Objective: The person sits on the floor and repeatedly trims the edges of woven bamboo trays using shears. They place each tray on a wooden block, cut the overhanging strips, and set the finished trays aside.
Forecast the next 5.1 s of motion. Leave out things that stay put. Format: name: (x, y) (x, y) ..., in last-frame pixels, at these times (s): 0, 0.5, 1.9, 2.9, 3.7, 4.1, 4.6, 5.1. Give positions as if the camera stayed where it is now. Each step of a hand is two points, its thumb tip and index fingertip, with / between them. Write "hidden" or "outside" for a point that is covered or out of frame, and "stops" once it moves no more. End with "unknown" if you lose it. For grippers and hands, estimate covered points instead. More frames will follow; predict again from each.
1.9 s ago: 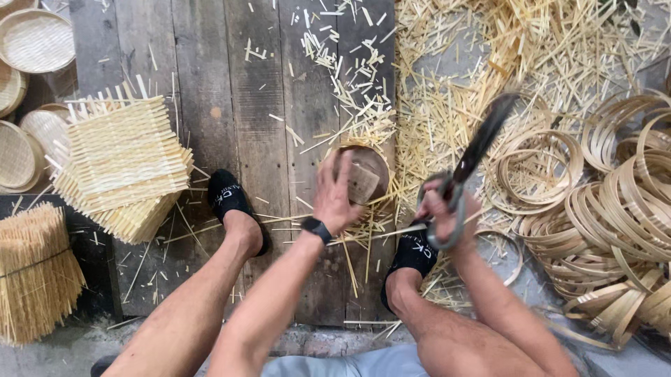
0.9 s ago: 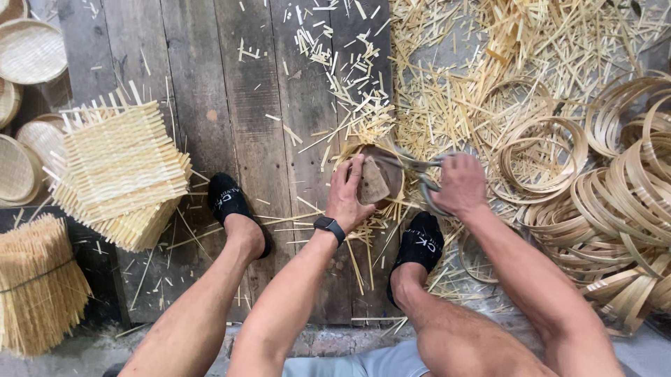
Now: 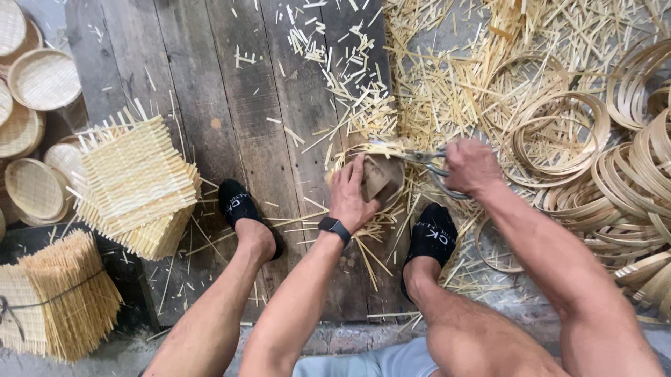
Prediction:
large metal shears: (425, 159) (433, 162) (411, 158) (425, 162) (446, 132) stops
round wooden mold with block handle: (375, 177) (371, 180) (369, 177) (370, 186) (380, 208) (375, 198) (370, 187) (368, 180)
small round woven bamboo tray: (369, 176) (367, 178) (364, 178) (366, 183) (379, 195) (375, 196) (371, 188) (366, 181)
left hand: (374, 202)/(360, 154) (388, 198)/(359, 157) (376, 197)/(367, 157) (364, 217)/(388, 180) (371, 172)/(370, 165) (343, 192)/(339, 189) (342, 197)/(346, 195) (352, 198)/(352, 195)
right hand: (451, 165)/(457, 160) (444, 168)/(459, 160) (440, 165)/(447, 159) (440, 170)/(453, 171) (397, 178)/(400, 171) (404, 190)/(406, 189) (403, 184)/(402, 185) (400, 190)/(401, 190)

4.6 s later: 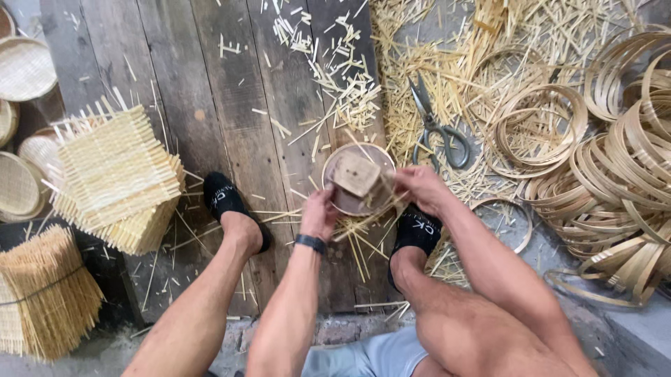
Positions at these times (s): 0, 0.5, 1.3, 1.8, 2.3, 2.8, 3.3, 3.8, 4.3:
round wooden mold with block handle: (358, 178) (355, 172) (371, 169) (404, 172) (377, 174) (338, 164) (338, 164) hidden hidden
small round woven bamboo tray: (359, 180) (353, 173) (357, 147) (318, 194) hidden hidden hidden hidden hidden
woven bamboo mat: (117, 167) (117, 167) (117, 167) (117, 167) (117, 167) (111, 154) (164, 130) (343, 166) (340, 174)
left hand: (329, 189)/(334, 187) (339, 190)/(339, 186) (342, 148)/(344, 141) (295, 202)/(295, 206) (365, 163)/(371, 175) (197, 186)/(141, 139) (245, 145)/(243, 142) (310, 177)/(276, 169) (305, 184)/(297, 177)
right hand: (390, 176)/(389, 177) (387, 181)/(388, 181) (355, 178)/(373, 159) (412, 182)/(406, 177) (395, 176)/(381, 158) (377, 164)/(373, 169) (396, 151)/(383, 152) (388, 165)/(389, 160) (378, 175)/(386, 164)

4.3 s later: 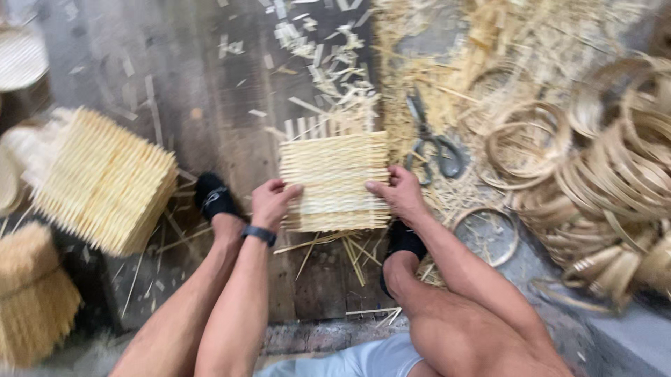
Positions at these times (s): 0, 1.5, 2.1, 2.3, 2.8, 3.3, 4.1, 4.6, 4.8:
bamboo rim hoop: hidden (391, 249) (338, 188) (340, 187) (341, 171) (335, 174) (341, 170) (347, 173) (348, 175)
left hand: (299, 189)/(291, 182) (309, 146)/(332, 197) (291, 141)/(288, 162) (294, 145)/(299, 166) (304, 164)/(299, 160) (298, 174)/(293, 168) (303, 174)/(301, 167) (311, 150)/(309, 143) (329, 144)/(329, 138)
right hand: (372, 183)/(380, 172) (329, 193)/(339, 182) (371, 127)/(391, 155) (372, 137)/(385, 160) (372, 163)/(378, 156) (370, 165)/(375, 160) (375, 159)/(379, 154) (339, 203)/(337, 167) (326, 222)/(322, 181)

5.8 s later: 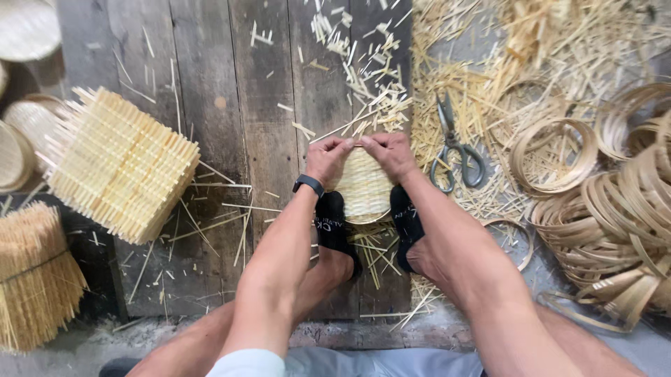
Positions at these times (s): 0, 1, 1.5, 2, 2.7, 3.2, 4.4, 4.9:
large metal shears: (452, 145) (452, 145) (447, 142) (454, 164) (439, 188) (432, 170) (418, 169) (415, 172)
round wooden mold with block handle: hidden (359, 136) (359, 172) (374, 173) (367, 172) (375, 175) (372, 183) (374, 182)
woven bamboo mat: (365, 182) (390, 150) (366, 179) (376, 175) (370, 176) (375, 178) stops
left hand: (351, 140)/(351, 144) (361, 174)/(358, 165) (376, 193)/(337, 158) (381, 198)/(382, 145) (377, 192)/(351, 153) (384, 196)/(355, 158) stops
right hand: (363, 143)/(360, 148) (520, 143)/(543, 142) (440, 171)/(462, 150) (436, 188)/(448, 189) (424, 204)/(446, 201) (443, 182)/(457, 174) (439, 176)/(445, 170) (424, 191)/(443, 173)

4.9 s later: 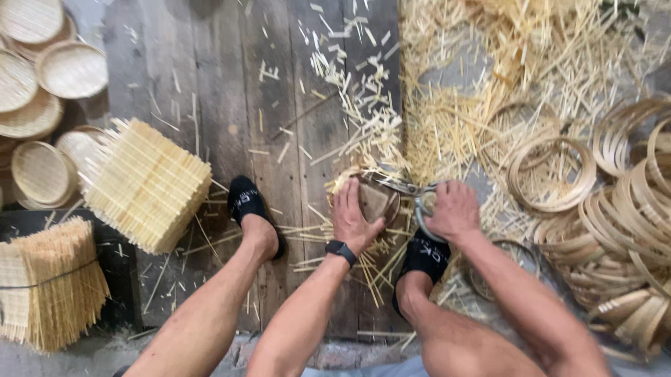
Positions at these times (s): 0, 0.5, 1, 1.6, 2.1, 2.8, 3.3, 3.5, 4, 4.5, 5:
large metal shears: (414, 192) (416, 186) (417, 186) (416, 194) (406, 187) (412, 184) (406, 187) (415, 186) (415, 183) (465, 162) (465, 162)
round wooden mold with block handle: (373, 201) (375, 197) (367, 195) (364, 196) (369, 196) (362, 199) (369, 201) (362, 199) (361, 202) (372, 208) (372, 215)
woven bamboo mat: (367, 199) (367, 197) (363, 195) (362, 196) (364, 193) (359, 198) (366, 201) (358, 199) (358, 202) (372, 201) (372, 215)
left hand: (381, 219)/(353, 179) (372, 222)/(364, 174) (385, 207)/(337, 173) (380, 209)/(337, 177) (373, 219)/(353, 168) (382, 215)/(350, 176) (375, 221)/(353, 176) (375, 220)/(351, 175) (372, 229)/(350, 172) (356, 177)/(355, 172) (354, 184)/(354, 182)
right hand: (426, 211)/(444, 194) (431, 198)/(441, 184) (432, 193)/(444, 190) (422, 208)/(445, 194) (425, 200)/(439, 188) (425, 200)/(440, 185) (421, 195)/(439, 187) (426, 195)/(442, 184) (437, 195)/(443, 198) (405, 194)/(406, 177) (396, 204)/(395, 204)

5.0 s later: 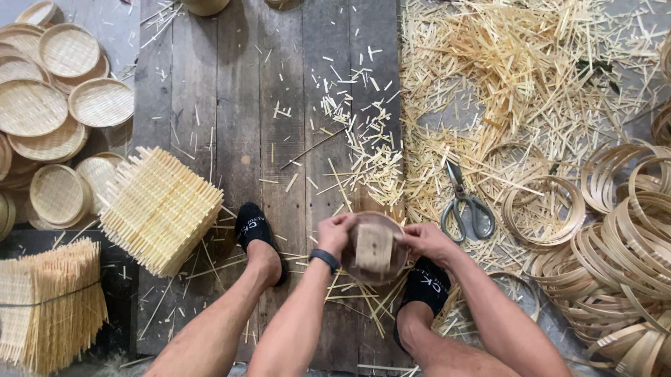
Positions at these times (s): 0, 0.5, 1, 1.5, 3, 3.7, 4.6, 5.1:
round wooden mold with block handle: (373, 247) (367, 239) (366, 230) (383, 233) (398, 253) (353, 227) (354, 254) hidden
woven bamboo mat: (373, 247) (368, 240) (366, 231) (376, 215) hidden hidden hidden hidden
woven bamboo mat: (160, 207) (160, 207) (160, 207) (160, 207) (160, 207) (158, 201) (337, 199) (355, 227)
left hand: (356, 216)/(356, 214) (348, 251)/(351, 249) (357, 253)/(360, 250) (362, 219)/(360, 211) (390, 227)/(387, 235) (209, 226)/(174, 194) (327, 246)/(339, 235) (328, 231)/(323, 224)
right hand: (396, 237)/(395, 237) (394, 236)/(395, 235) (387, 247)/(387, 250) (376, 237)/(386, 226) (411, 260)/(401, 244) (379, 235)/(375, 234) (420, 217)/(397, 223) (388, 233)/(392, 225)

